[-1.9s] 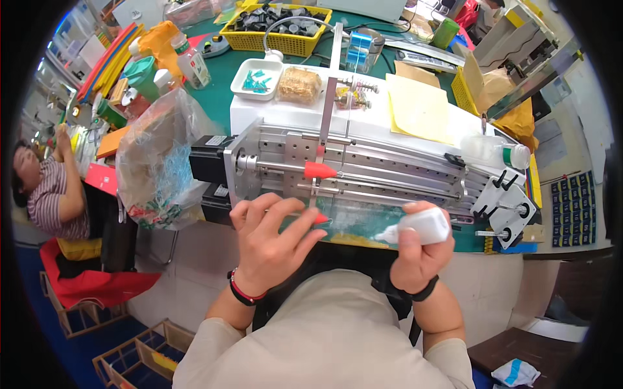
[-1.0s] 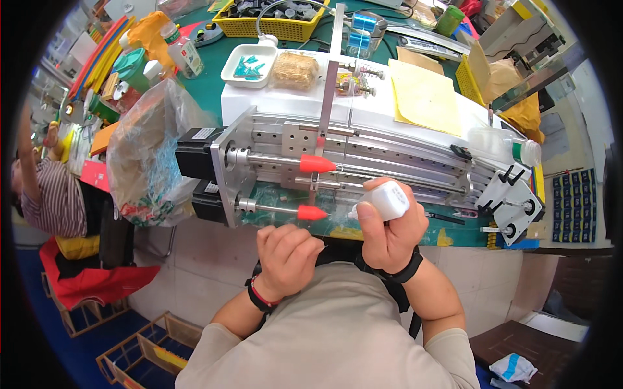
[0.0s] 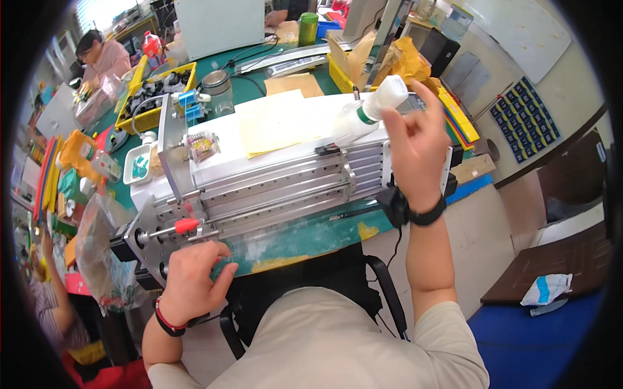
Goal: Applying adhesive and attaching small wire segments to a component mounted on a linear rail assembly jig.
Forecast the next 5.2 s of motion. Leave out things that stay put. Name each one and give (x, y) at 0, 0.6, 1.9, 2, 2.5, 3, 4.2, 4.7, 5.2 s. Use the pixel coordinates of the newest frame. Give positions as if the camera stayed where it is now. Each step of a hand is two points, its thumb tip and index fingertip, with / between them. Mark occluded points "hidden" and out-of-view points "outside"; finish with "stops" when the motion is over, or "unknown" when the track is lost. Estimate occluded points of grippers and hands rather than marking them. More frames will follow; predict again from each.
slim black hand tool: (354, 211) (346, 224) (302, 282) (341, 257) (353, 209) stops
fishing hook with thin line: hidden hidden hidden hidden (411, 192) (410, 202) (321, 246) (312, 268) (297, 282)
left hand: (233, 267)/(227, 257) (212, 267)/(220, 254) (217, 271)/(220, 260) (177, 272)/(173, 254) (289, 293)/(290, 283) (292, 276)/(292, 267) (209, 295)/(223, 282) (235, 271)/(250, 271) (276, 310)/(269, 290)
right hand: (385, 110)/(407, 95) (355, 227)/(354, 220) (295, 283)/(284, 277) (339, 252)/(325, 257) (414, 187)/(418, 201) (414, 192)/(411, 197) (326, 242)/(328, 248) (320, 274)/(322, 274) (304, 282)/(310, 281)

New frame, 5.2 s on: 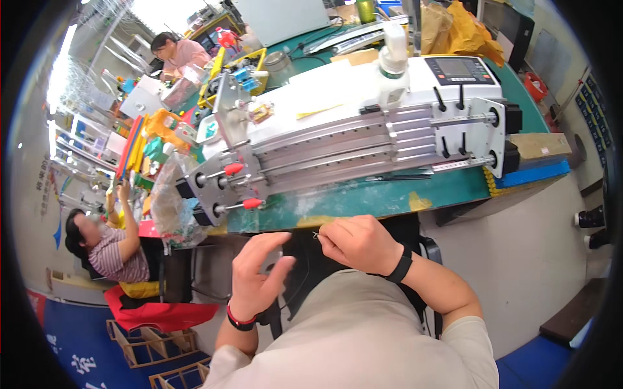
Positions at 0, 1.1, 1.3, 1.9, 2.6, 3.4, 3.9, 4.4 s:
fishing hook with thin line: (316, 235) (501, 220) (561, 188) hidden hidden hidden hidden hidden
blue foam board with hooks: (532, 172) (532, 172) (532, 172) (520, 168) (550, 239) (547, 237) (514, 331) (522, 370)
left hand: (291, 259)/(286, 236) (525, 222)/(538, 195) (539, 162)/(539, 135) (533, 163)/(525, 135) (531, 167)/(523, 137) (511, 234)/(514, 226) (493, 284)/(511, 262) (456, 279)/(463, 272)
right hand: (324, 237)/(329, 237) (503, 224)/(511, 217) (562, 190)/(565, 191) (553, 161)/(554, 165) (584, 221)/(582, 218) (568, 253)/(573, 245) (522, 323)/(519, 330) (525, 362)/(525, 361)

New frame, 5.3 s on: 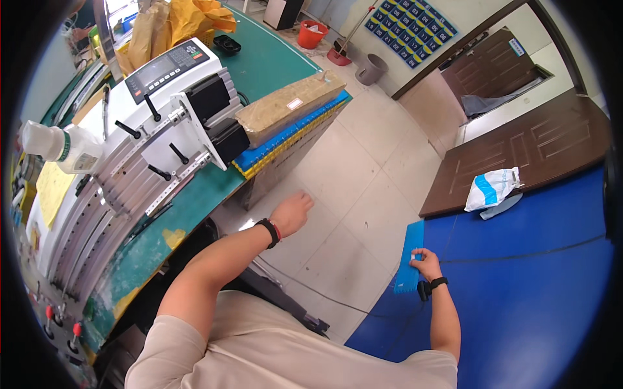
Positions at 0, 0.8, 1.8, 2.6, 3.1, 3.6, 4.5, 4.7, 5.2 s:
blue foam board with hooks: (410, 257) (390, 235) (317, 56) (290, 26) outside outside (385, 53) (411, 57) (403, 36)
left hand: (298, 218)/(296, 215) (316, 235)/(317, 211) (232, 159)/(240, 37) (96, 148)/(108, 3) unknown
right hand: (409, 264)/(411, 255) (391, 238)/(387, 227) (320, 236)/(321, 234) (319, 211)/(315, 209) (315, 199)/(312, 191) (331, 191)/(328, 172) (339, 191)/(339, 173) (323, 197)/(311, 178) (315, 194)/(312, 204)

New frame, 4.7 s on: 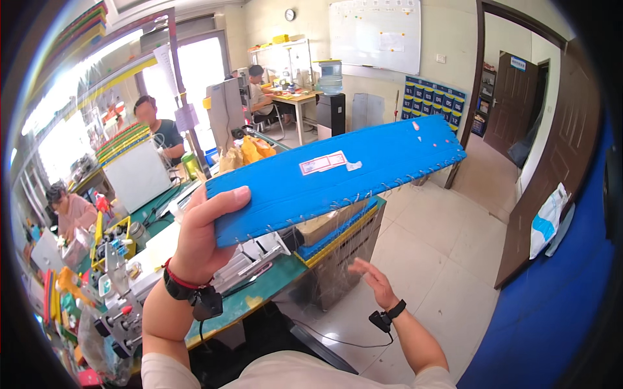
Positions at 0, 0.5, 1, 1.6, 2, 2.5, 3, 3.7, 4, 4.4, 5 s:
blue foam board with hooks: (333, 173) (318, 170) (307, 171) (280, 160) (279, 160) (252, 154) (221, 142) (182, 145) (474, 284) (482, 382) (471, 355)
left hand: (242, 188)/(256, 174) (231, 186)/(248, 177) (220, 181)/(227, 184) (198, 186)/(204, 195) (198, 188)/(207, 191) (182, 185)/(196, 183) (160, 184)/(181, 169) (140, 186)/(183, 150) (401, 298)/(414, 267) (451, 376)/(456, 368) (452, 352)/(454, 348)
right hand: (366, 275)/(357, 263) (372, 282)/(371, 290) (443, 258)/(439, 257) (353, 288)/(352, 285) (335, 300)/(342, 300) (332, 287)/(337, 285) (355, 296)/(355, 291) (461, 307)/(457, 310) (515, 314)/(507, 314) (468, 351)/(465, 352) (451, 341)/(451, 340)

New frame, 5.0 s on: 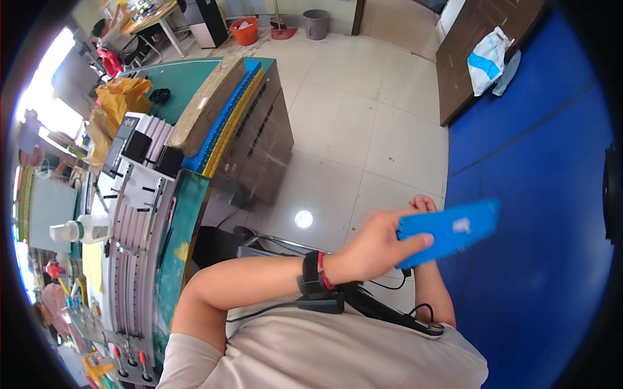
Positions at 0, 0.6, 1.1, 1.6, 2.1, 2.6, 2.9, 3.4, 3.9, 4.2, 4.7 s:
blue foam board with hooks: (457, 231) (375, 242) (89, 202) (37, 271) hidden (39, 276) (39, 279) hidden hidden hidden hidden
left hand: (430, 233)/(429, 222) (306, 260)/(313, 230) (73, 334)/(72, 315) unknown
right hand: (418, 199)/(417, 197) (383, 205)/(382, 203) (310, 255)/(301, 246) (296, 186)/(300, 179) (200, 247)/(191, 236) (253, 173)/(256, 181) (273, 194)/(261, 186) (212, 208)/(217, 206) (216, 173)/(221, 180) (274, 132)/(278, 143) (286, 125)/(289, 123)

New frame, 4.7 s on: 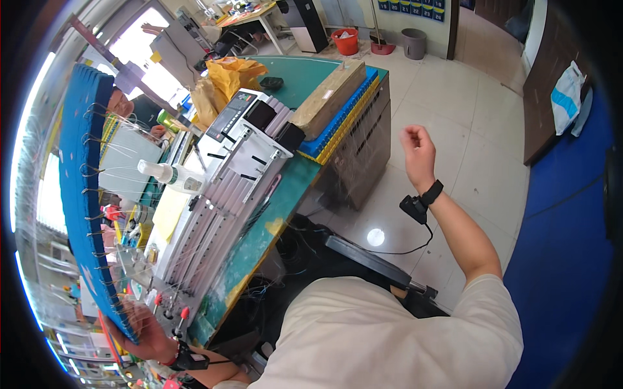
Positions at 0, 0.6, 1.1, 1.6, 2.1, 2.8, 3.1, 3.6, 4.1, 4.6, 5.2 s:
blue foam board with hooks: (81, 204) (69, 217) (71, 223) (71, 218) (76, 219) (85, 222) (66, 230) (37, 264) hidden hidden (43, 288)
left hand: (106, 315)/(113, 310) (106, 329)/(111, 323) (107, 330)/(111, 317) (107, 327)/(111, 312) (108, 325)/(111, 305) (109, 319)/(109, 296) (106, 326)/(108, 312) (98, 347)/(94, 329) (98, 360)/(87, 338) (99, 360)/(88, 338) (104, 360)/(96, 340)
right hand: (401, 132)/(403, 131) (319, 211)/(319, 207) (311, 217)/(311, 213) (305, 217)/(307, 215) (304, 220)/(306, 216) (333, 203)/(337, 202) (384, 156)/(381, 159) (357, 219)/(356, 218) (349, 223)/(351, 222) (341, 221)/(342, 223) (339, 209)/(337, 212)

